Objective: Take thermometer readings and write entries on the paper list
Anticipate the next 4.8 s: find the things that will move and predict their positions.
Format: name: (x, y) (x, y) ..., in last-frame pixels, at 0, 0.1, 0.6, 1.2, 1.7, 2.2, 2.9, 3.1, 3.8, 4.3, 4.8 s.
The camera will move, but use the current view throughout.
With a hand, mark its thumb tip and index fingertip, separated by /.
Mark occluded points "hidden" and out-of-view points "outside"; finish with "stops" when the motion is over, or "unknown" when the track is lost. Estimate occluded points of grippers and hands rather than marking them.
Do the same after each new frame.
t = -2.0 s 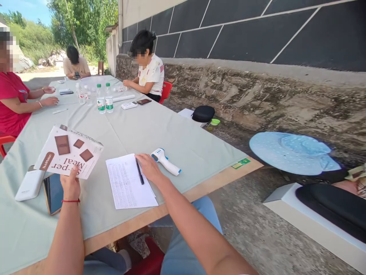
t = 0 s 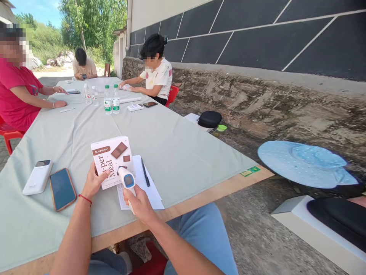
white Super Meal box with chocolate pictures: (112, 161) (112, 161) (112, 161) (112, 161) (103, 155) (87, 150) stops
white and blue infrared thermometer: (128, 183) (128, 183) (128, 183) (135, 182) (165, 169) (167, 162) (171, 167) stops
black pen: (145, 173) (145, 173) (145, 173) (145, 173) (145, 173) (145, 173) (142, 160) (151, 162) stops
left hand: (110, 170)/(104, 161) (110, 170)/(104, 161) (110, 170)/(103, 162) (109, 169)/(104, 162) (101, 166)/(91, 159) (91, 168)/(65, 156) (129, 188)/(127, 173) stops
right hand: (124, 189)/(126, 195) (124, 189)/(126, 195) (124, 189)/(126, 195) (133, 187)/(133, 194) (162, 175)/(158, 172) (159, 165)/(159, 159) (141, 160)/(142, 152) (142, 158)/(144, 157) (137, 166)/(137, 167) stops

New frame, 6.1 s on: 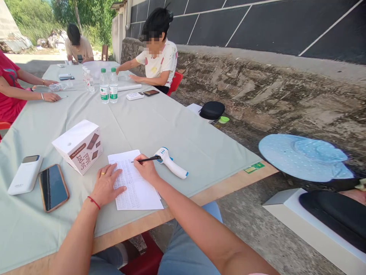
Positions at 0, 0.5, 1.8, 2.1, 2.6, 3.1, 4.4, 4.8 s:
white Super Meal box with chocolate pictures: (79, 147) (79, 147) (81, 145) (75, 148) (117, 160) stops
white and blue infrared thermometer: (170, 163) (170, 163) (170, 163) (170, 163) (165, 156) (129, 169) hidden (141, 191)
black pen: (148, 159) (147, 159) (139, 167) (132, 168) stops
left hand: (123, 187)/(122, 172) (123, 187)/(122, 172) (88, 158)/(70, 154) (77, 159)/(75, 154) (110, 170)/(103, 162) (111, 174)/(104, 161) stops
right hand: (135, 162)/(135, 164) (135, 162)/(135, 164) (141, 162)/(131, 156) (147, 157)/(140, 152) (156, 166)/(156, 168) (123, 177)/(126, 185) unknown

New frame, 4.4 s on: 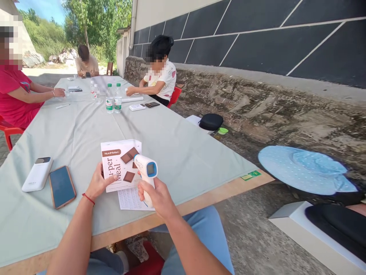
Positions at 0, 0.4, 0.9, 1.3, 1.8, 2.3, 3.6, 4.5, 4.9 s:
white Super Meal box with chocolate pictures: (121, 164) (120, 165) (115, 161) (89, 152) (93, 151) stops
white and blue infrared thermometer: hidden (145, 189) (147, 187) (150, 191) (165, 162) (168, 163) stops
black pen: (135, 172) (135, 172) (135, 172) (135, 172) (135, 172) (138, 172) (151, 165) stops
left hand: (118, 176)/(111, 164) (117, 175)/(110, 164) (111, 170)/(102, 161) (95, 163)/(79, 159) (102, 166)/(80, 155) (123, 179)/(124, 171) (130, 194)/(129, 178) stops

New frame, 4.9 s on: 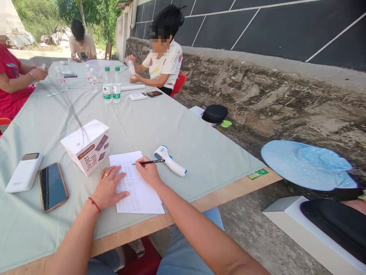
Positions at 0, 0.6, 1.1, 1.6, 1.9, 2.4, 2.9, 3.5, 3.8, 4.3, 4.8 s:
white Super Meal box with chocolate pictures: (87, 147) (87, 147) (87, 147) (87, 147) (87, 147) (87, 147) (86, 145) (110, 157) (110, 158) (112, 160) hidden
white and blue infrared thermometer: (169, 160) (169, 160) (169, 160) (169, 160) (169, 160) (169, 160) (169, 160) (155, 162) (135, 170) (127, 167) (133, 172)
black pen: (150, 162) (149, 162) (151, 162) (149, 162) (150, 162) (150, 162) (144, 171) (144, 167) stops
left hand: (126, 193)/(126, 176) (126, 193)/(125, 176) (126, 193)/(125, 175) (126, 193)/(126, 176) (126, 193)/(125, 176) (124, 186)/(124, 173) (95, 161)/(78, 153) (104, 168)/(99, 160) (108, 173)/(103, 159) (110, 176)/(105, 161) unknown
right hand: (136, 164)/(137, 165) (136, 164)/(136, 166) (137, 163)/(137, 165) (136, 164)/(137, 165) (137, 164)/(138, 165) (137, 163)/(138, 165) (149, 162)/(138, 159) (151, 174)/(149, 174) (131, 178)/(131, 184) (123, 173)/(123, 180) (128, 179)/(127, 175)

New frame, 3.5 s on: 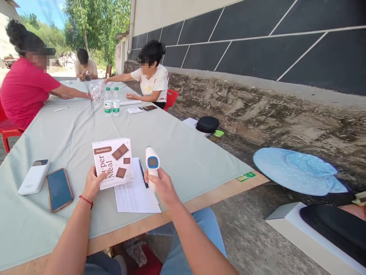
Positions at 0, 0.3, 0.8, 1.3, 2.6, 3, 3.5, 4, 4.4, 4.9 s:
white Super Meal box with chocolate pictures: (113, 163) (113, 163) (115, 165) hidden (88, 153) (88, 152) stops
white and blue infrared thermometer: (152, 166) (134, 171) (128, 169) (133, 174) (155, 168) (159, 162) (169, 167) stops
black pen: (143, 173) (143, 173) (143, 173) (143, 173) (143, 173) (143, 173) (141, 164) (151, 164) stops
left hand: (108, 171)/(103, 165) (112, 175)/(106, 164) (114, 178)/(109, 165) unknown
right hand: (149, 175)/(148, 176) (132, 177)/(131, 184) (125, 174)/(125, 181) (129, 179)/(128, 177) (149, 180)/(146, 182) (159, 169)/(160, 163) (143, 169)/(139, 164) (140, 160)/(141, 158) (139, 165)/(139, 165) (137, 168)/(138, 169)

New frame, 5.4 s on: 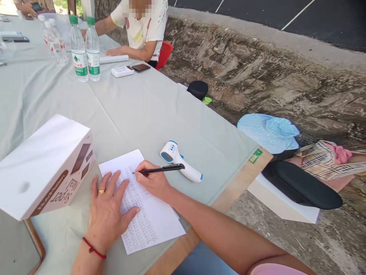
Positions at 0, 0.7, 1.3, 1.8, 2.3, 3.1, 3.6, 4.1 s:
white Super Meal box with chocolate pictures: (49, 167) (49, 167) (49, 167) (49, 167) (49, 167) (49, 167) (50, 160) (51, 154)
black pen: (160, 169) (161, 170) (160, 170) (164, 169) (176, 172) (156, 163) (153, 163) (157, 165)
left hand: (132, 203)/(127, 182) (132, 204)/(128, 182) (132, 204)/(128, 183) (133, 204)/(128, 183) (132, 203)/(128, 183) (75, 198)/(32, 213) unknown
right hand: (137, 174)/(138, 176) (137, 174)/(140, 176) (137, 175)/(140, 177) (139, 173)/(141, 176) (146, 165)/(147, 167) (137, 173)/(138, 173) (136, 170)/(137, 171) (138, 168)/(138, 170)

